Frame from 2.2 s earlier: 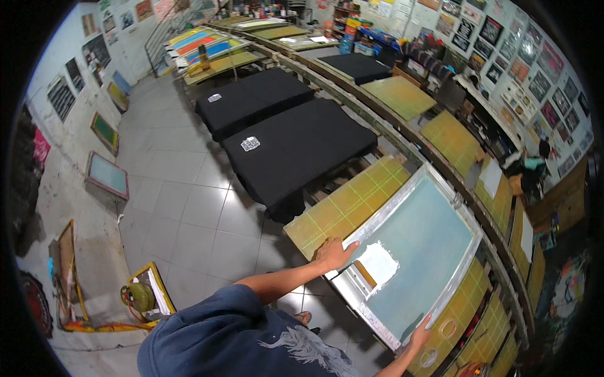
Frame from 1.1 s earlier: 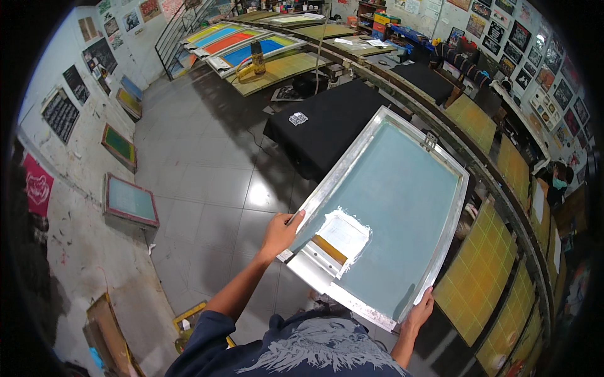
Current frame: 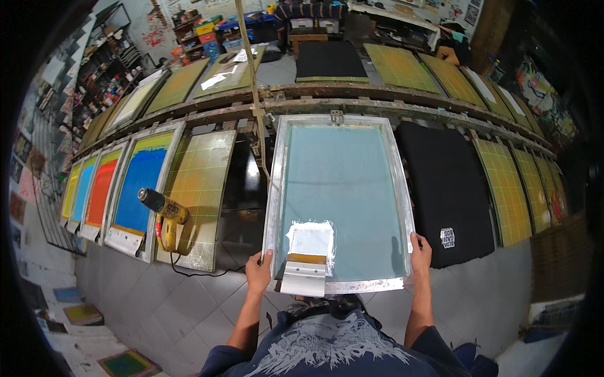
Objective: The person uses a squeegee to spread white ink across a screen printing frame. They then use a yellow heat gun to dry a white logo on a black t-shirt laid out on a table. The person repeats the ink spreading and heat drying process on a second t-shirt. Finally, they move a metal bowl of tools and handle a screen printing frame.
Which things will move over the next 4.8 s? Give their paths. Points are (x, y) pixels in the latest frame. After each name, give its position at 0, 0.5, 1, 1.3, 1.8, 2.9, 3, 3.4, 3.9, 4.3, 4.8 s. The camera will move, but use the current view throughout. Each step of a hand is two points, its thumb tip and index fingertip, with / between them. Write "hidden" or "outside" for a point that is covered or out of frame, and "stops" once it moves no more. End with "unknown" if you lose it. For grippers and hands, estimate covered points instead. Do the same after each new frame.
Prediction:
metal-handled squeegee: (305, 272) (305, 272) (330, 269) (336, 251) (335, 234) (336, 260) (334, 260) (336, 236) (336, 277) (335, 274) (334, 222)
left hand: (270, 250)/(268, 251) (278, 254)/(278, 254) (286, 240)/(281, 231) (287, 239)/(283, 230) stops
right hand: (413, 233)/(413, 235) (402, 240)/(416, 230) (316, 282)/(310, 266) (324, 258)/(318, 248) (323, 238)/(314, 234) (320, 269)/(319, 264) (318, 268)/(317, 262) (326, 238)/(317, 234) (322, 284)/(318, 274) (321, 284)/(317, 272) (327, 222)/(321, 221)

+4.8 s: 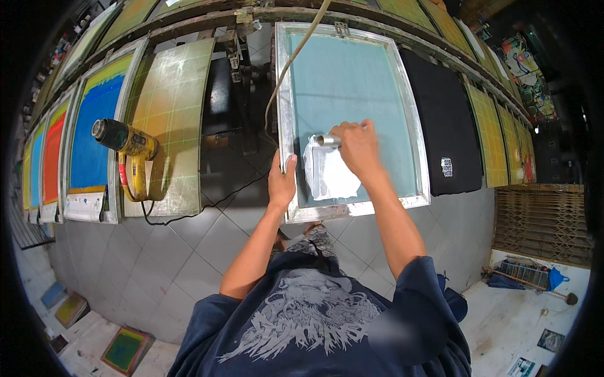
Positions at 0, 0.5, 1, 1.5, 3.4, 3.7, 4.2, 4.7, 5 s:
aluminum screen printing frame with pale blue mesh: (351, 118) (351, 114) (351, 115) (349, 116) (351, 113) (346, 114) (352, 116) (387, 131) (449, 159)
metal-handled squeegee: (335, 140) (337, 196) (333, 166) (338, 214) (333, 195) (439, 201) stops
left hand: (293, 156)/(284, 148) (293, 156)/(283, 149) (292, 158)/(283, 148) (294, 159)/(283, 151) (292, 157)/(276, 148) (275, 162)/(260, 159) (278, 193)/(270, 185) (329, 196)/(313, 179) (397, 201)/(386, 181)
right hand: (344, 138)/(335, 137) (343, 205)/(336, 193) (343, 174)/(333, 162) (341, 221)/(334, 209) (340, 215)/(333, 190) (365, 207)/(378, 174) (417, 163)/(422, 163) (452, 191)/(447, 193) (483, 234)/(474, 242)

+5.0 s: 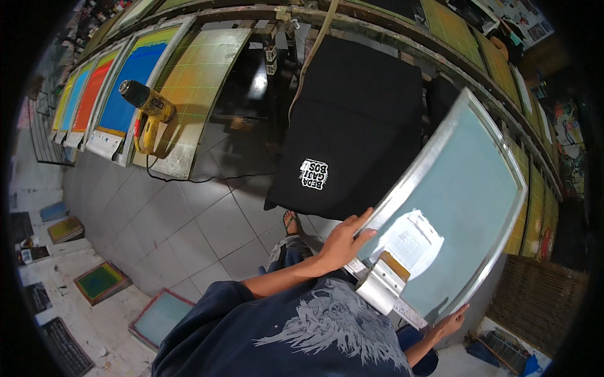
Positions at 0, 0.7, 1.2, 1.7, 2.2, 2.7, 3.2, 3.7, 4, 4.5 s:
aluminum screen printing frame with pale blue mesh: (453, 209) (463, 196) (459, 181) (469, 182) stops
metal-handled squeegee: (384, 281) (384, 281) (384, 281) (384, 281) (384, 281) (416, 231) (434, 192) (424, 236) (420, 238) (424, 247)
left hand: (372, 233)/(369, 208) (407, 237)/(398, 221) (407, 225)/(397, 212) (414, 226)/(406, 212) (410, 221)/(396, 208) (414, 222)/(402, 208) (421, 223)/(409, 207) stops
right hand: (466, 304)/(455, 308) (489, 259)/(483, 262) (488, 236)/(482, 239) (492, 233)/(487, 238) (485, 238)/(493, 232) (443, 257)/(447, 240) (459, 210)/(459, 201) (448, 254)/(447, 243) (443, 252)/(443, 242) (449, 257)/(447, 249)

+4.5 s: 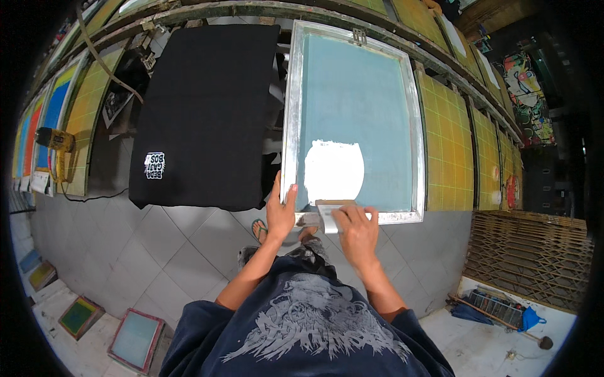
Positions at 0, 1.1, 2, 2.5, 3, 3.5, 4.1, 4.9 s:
aluminum screen printing frame with pale blue mesh: (356, 120) (354, 119) (354, 122) (354, 119) (358, 120) (358, 121) (358, 127) (443, 134)
metal-handled squeegee: (335, 214) (334, 220) (334, 198) (332, 209) (340, 145) (327, 207) (311, 210) (311, 210)
left hand: (294, 187)/(280, 173) (294, 187)/(280, 173) (294, 185)/(281, 172) (294, 186)/(280, 173) (295, 181)/(282, 168) (291, 183)/(276, 170) (278, 180)/(269, 178) (395, 186)/(381, 169)
right hand: (344, 220)/(336, 211) (339, 231)/(332, 219) (344, 208)/(336, 197) (338, 220)/(332, 206) (351, 153)/(345, 146) (327, 233)/(326, 207) (413, 183)/(417, 183) (471, 191)/(463, 195)

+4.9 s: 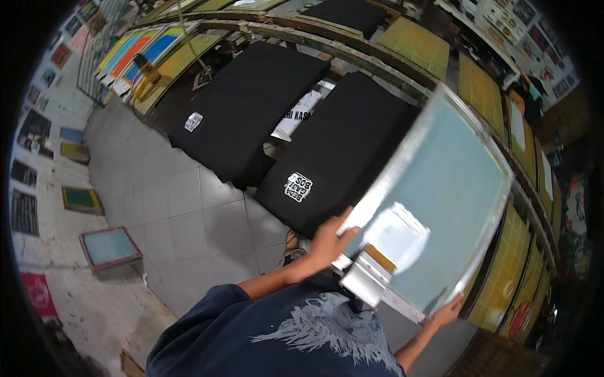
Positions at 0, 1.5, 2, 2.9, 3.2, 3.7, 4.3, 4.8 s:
aluminum screen printing frame with pale blue mesh: (442, 205) (485, 230) stops
metal-handled squeegee: (369, 273) (448, 293) (396, 327) hidden hidden hidden hidden hidden
yellow heat gun: (149, 73) (149, 73) (149, 73) (149, 73) (157, 72) (151, 111) (165, 123) (170, 117)
left hand: (355, 230)/(350, 208) (358, 271)/(361, 267) (179, 251)/(188, 245) (135, 93)/(131, 91) (149, 78)/(150, 83) (144, 102)/(147, 118) (191, 111)/(198, 104) (199, 114)/(206, 103)
right hand: (462, 293)/(453, 296) (465, 265)/(470, 262) (263, 235)/(266, 221) (158, 150)/(166, 145) (149, 134)/(158, 131) (134, 124)/(149, 116) (150, 134)/(158, 134) (157, 125)/(163, 126)

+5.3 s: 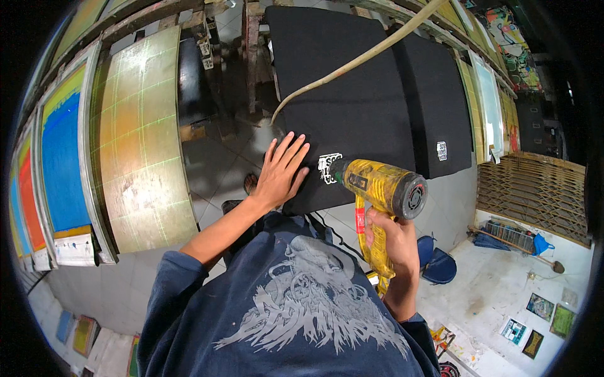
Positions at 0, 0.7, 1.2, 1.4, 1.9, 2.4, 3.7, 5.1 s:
yellow heat gun: (377, 186) (366, 177) (375, 165) (372, 170) (374, 170) (380, 168) (379, 180) (381, 192)
left hand: (303, 169)/(308, 145) (315, 203)/(301, 153) (317, 201)/(300, 149) (317, 198)/(300, 145) (292, 167)/(275, 182) (298, 170)/(303, 160) (320, 199)/(314, 151) (317, 203)/(318, 151)
right hand: (371, 216)/(367, 209) (367, 204)/(363, 199) (369, 195)/(367, 195) (371, 196)/(370, 196) (372, 197)/(369, 198) (375, 195)/(372, 193) (376, 204)/(372, 199) (373, 220)/(370, 213)

